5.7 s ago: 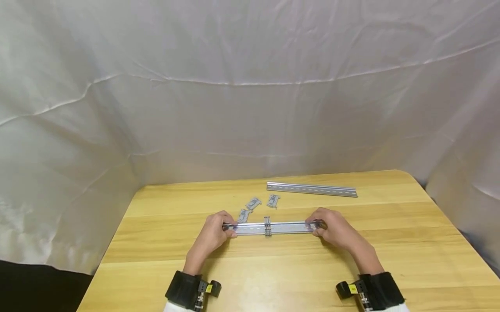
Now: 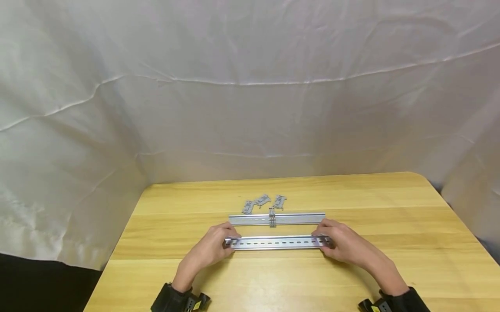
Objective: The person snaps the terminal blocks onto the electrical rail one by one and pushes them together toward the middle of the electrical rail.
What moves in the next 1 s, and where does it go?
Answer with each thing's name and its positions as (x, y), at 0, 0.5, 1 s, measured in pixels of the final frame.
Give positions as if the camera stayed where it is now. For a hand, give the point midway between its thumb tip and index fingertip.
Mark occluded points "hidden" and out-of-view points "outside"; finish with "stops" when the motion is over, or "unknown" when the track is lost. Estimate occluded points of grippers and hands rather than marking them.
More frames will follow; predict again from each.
right hand: (317, 242) (318, 243) (299, 209)

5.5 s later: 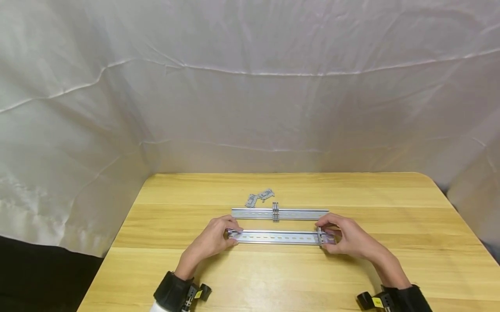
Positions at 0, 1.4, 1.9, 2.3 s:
gray terminal block: (320, 237) (305, 237) (298, 236) (291, 236)
right hand: (321, 236) (307, 237) (299, 237) (292, 236)

